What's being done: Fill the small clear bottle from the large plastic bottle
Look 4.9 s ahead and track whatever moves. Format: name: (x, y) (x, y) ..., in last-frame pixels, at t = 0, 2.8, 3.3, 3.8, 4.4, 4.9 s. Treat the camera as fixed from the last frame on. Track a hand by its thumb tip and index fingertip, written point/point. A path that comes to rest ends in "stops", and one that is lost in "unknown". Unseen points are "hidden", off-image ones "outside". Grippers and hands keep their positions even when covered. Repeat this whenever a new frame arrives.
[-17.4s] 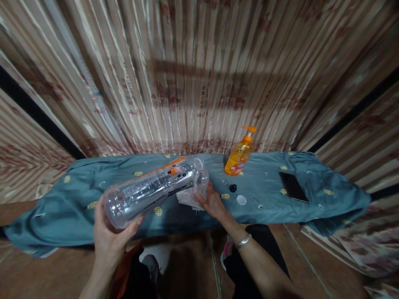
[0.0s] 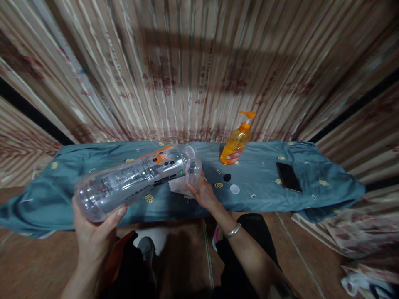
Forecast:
large clear plastic bottle with orange label: hidden hidden hidden (136, 181) (142, 179) (146, 180)

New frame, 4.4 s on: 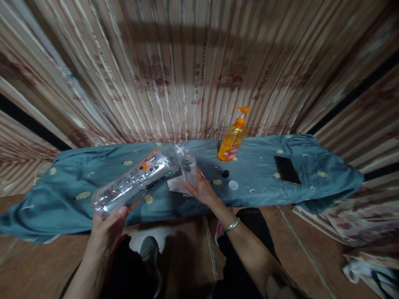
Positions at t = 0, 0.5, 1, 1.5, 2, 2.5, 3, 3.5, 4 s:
left hand: (128, 202)/(120, 183) (123, 198)/(126, 186) (134, 204)/(130, 189) (135, 209)/(128, 191) (130, 209)/(126, 191) (124, 208)/(125, 191) (120, 207)/(119, 191) (128, 211)/(122, 190) (115, 205)/(120, 192)

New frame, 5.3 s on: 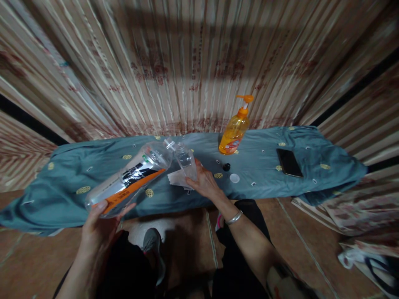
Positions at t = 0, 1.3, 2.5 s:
large clear plastic bottle with orange label: (132, 179) (137, 176) (144, 174)
left hand: (111, 199)/(115, 187) (116, 202)/(104, 182) (127, 201)/(128, 185)

